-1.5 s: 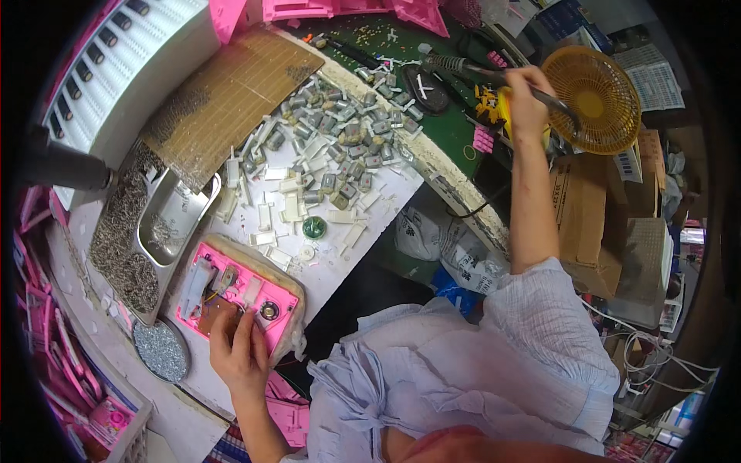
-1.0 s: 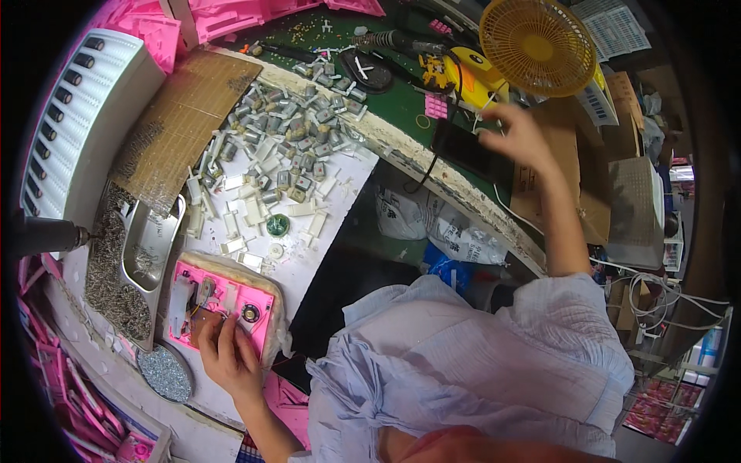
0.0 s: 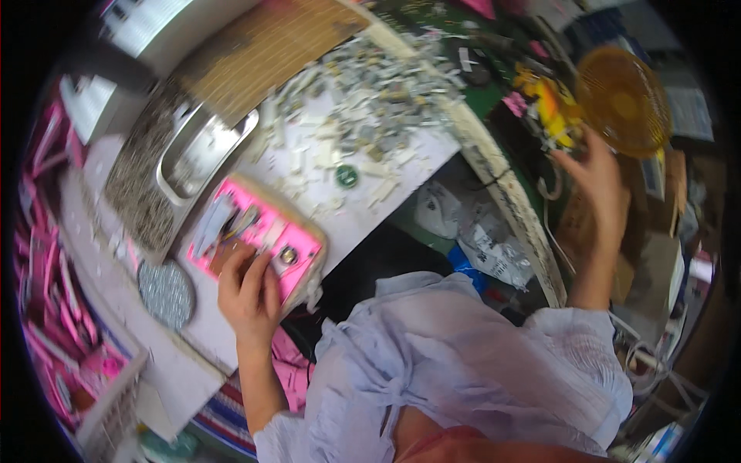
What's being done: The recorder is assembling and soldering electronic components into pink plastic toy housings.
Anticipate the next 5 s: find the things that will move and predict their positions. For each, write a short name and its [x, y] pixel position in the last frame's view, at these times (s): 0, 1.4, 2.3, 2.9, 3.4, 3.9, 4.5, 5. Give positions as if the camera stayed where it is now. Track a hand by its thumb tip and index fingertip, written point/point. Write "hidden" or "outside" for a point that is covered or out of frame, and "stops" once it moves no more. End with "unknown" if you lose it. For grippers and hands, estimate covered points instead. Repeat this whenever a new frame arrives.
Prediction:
pink toy housing with circuit board and speaker: [255, 241] [262, 238] [272, 240] [268, 247] [275, 249] [233, 274] [233, 274] [245, 263]
left hand: [265, 268]/[265, 254] [283, 279]/[274, 257] [264, 232]/[253, 212] [254, 216]/[248, 207] [255, 212]/[255, 204] [218, 196]/[189, 157] [257, 264]/[201, 247] [269, 276]/[214, 266]
right hand: [558, 151]/[581, 126] [345, 200]/[334, 193] [270, 202]/[281, 187] [292, 224]/[286, 210] outside unknown

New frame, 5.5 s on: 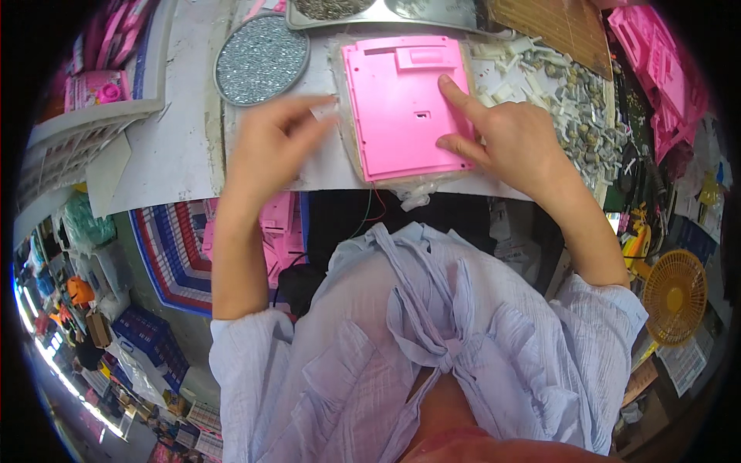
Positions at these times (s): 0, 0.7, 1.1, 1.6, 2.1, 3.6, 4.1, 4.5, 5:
left hand: [333, 121]/[320, 97] [250, 60]/[248, 62] [240, 57]/[235, 62] [347, 71]/[333, 82] [361, 69]/[347, 72] [454, 142]/[442, 134] [379, 101]/[356, 79] [247, 61]/[236, 68] [353, 90]/[346, 82]
right hand: [447, 143]/[445, 86] [268, 37]/[276, 33] [286, 0]/outside [451, 39]/[451, 40] [371, 5]/outside [464, 107]/[458, 90] [532, 6]/outside unknown

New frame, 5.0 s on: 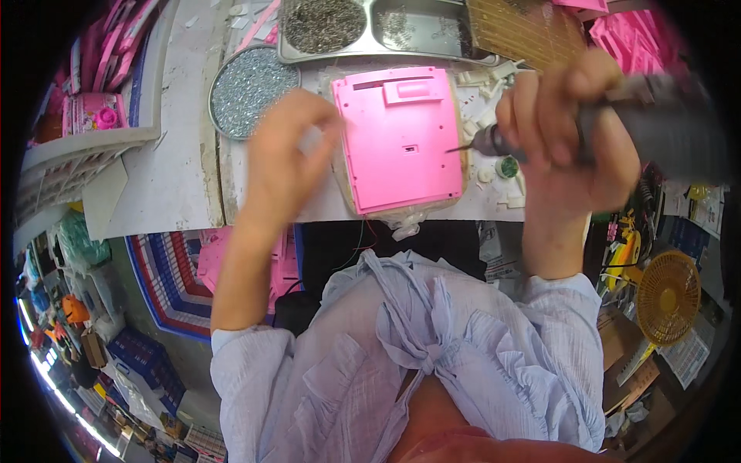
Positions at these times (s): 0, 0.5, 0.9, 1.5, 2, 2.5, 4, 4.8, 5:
grey electric screwdriver: [619, 130] [637, 217] [628, 200] [602, 224] [582, 231] [593, 148] [556, 131] [553, 120] [522, 105]
left hand: [340, 126]/[333, 119] [417, 209]/[409, 195] [414, 200]/[406, 190] [409, 173]/[401, 165] [412, 171]/[403, 165] [413, 177]/[407, 165] [390, 186]/[371, 185] [394, 175]/[395, 166] [385, 174]/[387, 165]
right hand: [619, 134]/[582, 69] [656, 286]/[640, 219] [642, 272]/[617, 198] [525, 228]/[533, 198] [501, 245]/[517, 224] [496, 166]/[511, 156] [480, 166]/[472, 134] [559, 198]/[517, 141] [530, 183]/[490, 134]

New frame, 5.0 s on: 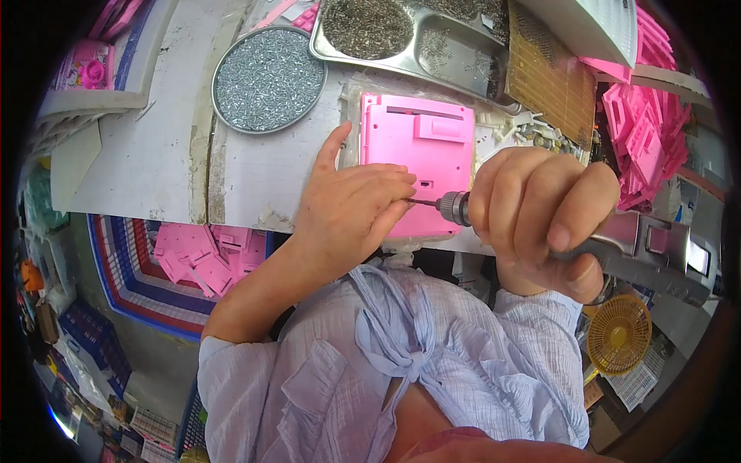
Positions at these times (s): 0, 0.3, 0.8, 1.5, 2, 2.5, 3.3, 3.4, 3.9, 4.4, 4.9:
grey electric screwdriver: [596, 241] [571, 204] [525, 52] [519, 73] [540, 183] [469, 277] [489, 346] [465, 373] [464, 368] [619, 210] [628, 216]
left hand: [399, 202]/[406, 195] [386, 195]/[387, 185] [270, 89]/[262, 85] [344, 146]/[334, 141] [361, 169]/[355, 159] [274, 88]/[263, 86] [377, 227]/[365, 214] [377, 242]/[380, 200] [368, 240]/[390, 194] [420, 190]/[438, 165] [417, 189]/[440, 163]
right hand: [584, 302]/[562, 247] [561, 286]/[533, 223] [445, 39]/[427, 44] [389, 85]/[407, 86] [516, 213]/[449, 155] [363, 250]/[391, 222] [485, 357]/[460, 278] [455, 346]/[447, 282] [396, 302]/[408, 280] [579, 179]/[567, 161] [589, 182]/[568, 154]

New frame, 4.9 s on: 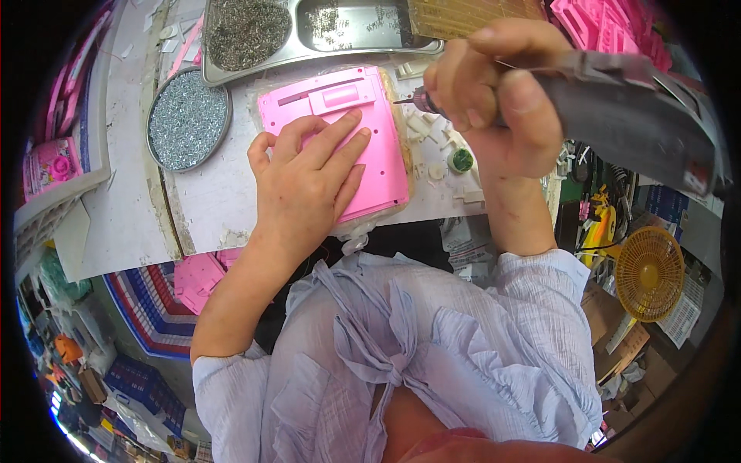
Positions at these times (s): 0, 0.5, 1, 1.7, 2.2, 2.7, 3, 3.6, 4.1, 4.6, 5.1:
pink toy housing with circuit board and speaker: [336, 147] [337, 149] [183, 229] hidden hidden hidden hidden hidden hidden hidden hidden
pink plastic back cover: [336, 142] [337, 144] [181, 220] hidden hidden hidden hidden hidden hidden hidden hidden
grey electric screwdriver: [585, 110] [557, 180] [641, 181] [586, 36] [592, 26] outside stops
pink toy housing with circuit board: hidden hidden hidden hidden hidden [190, 6] [350, 148] [334, 145] stops
small metal motor: hidden hidden hidden hidden hidden hidden hidden hidden [370, 113] [350, 118] [352, 115]
left hand: [352, 168]/[364, 134] [355, 166]/[365, 133] [159, 242]/[137, 245] [66, 168]/[70, 179] unknown
right hand: [499, 80]/[459, 59] [465, 187]/[456, 158] [678, 224]/[666, 185] [540, 15]/[516, 4] [553, 9]/outside [320, 28]/[260, 26] [404, 117]/[370, 126] [383, 123]/[404, 119] [372, 119]/[379, 110] [358, 126]/[373, 122] [357, 121]/[365, 114]

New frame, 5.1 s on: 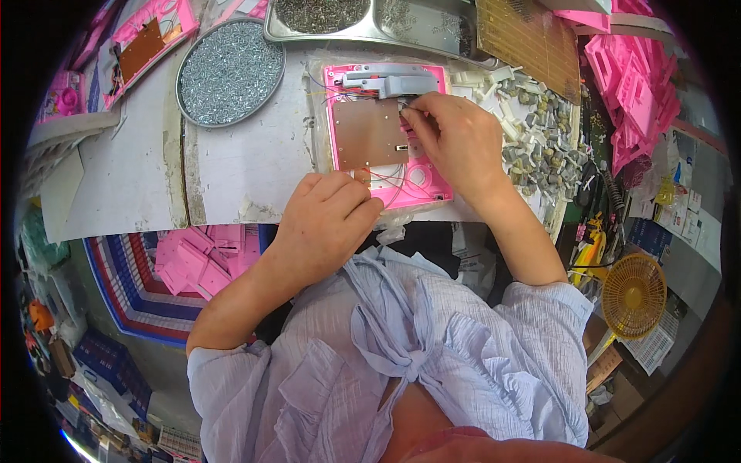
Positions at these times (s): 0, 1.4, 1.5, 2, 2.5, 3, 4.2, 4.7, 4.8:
left hand: [370, 219]/[379, 204] [371, 129]/[376, 117] [372, 134]/[374, 123] [364, 166]/[363, 154] [365, 170]/[370, 153] [367, 172]/[373, 156] [387, 172]/[388, 164] [383, 170]/[385, 163] [382, 167]/[384, 163]
right hand: [409, 115]/[417, 109] [421, 130]/[420, 119] [420, 128]/[421, 120] [429, 130]/[423, 118] [416, 121]/[412, 114] [441, 140]/[416, 115] [418, 122]/[426, 113] stops

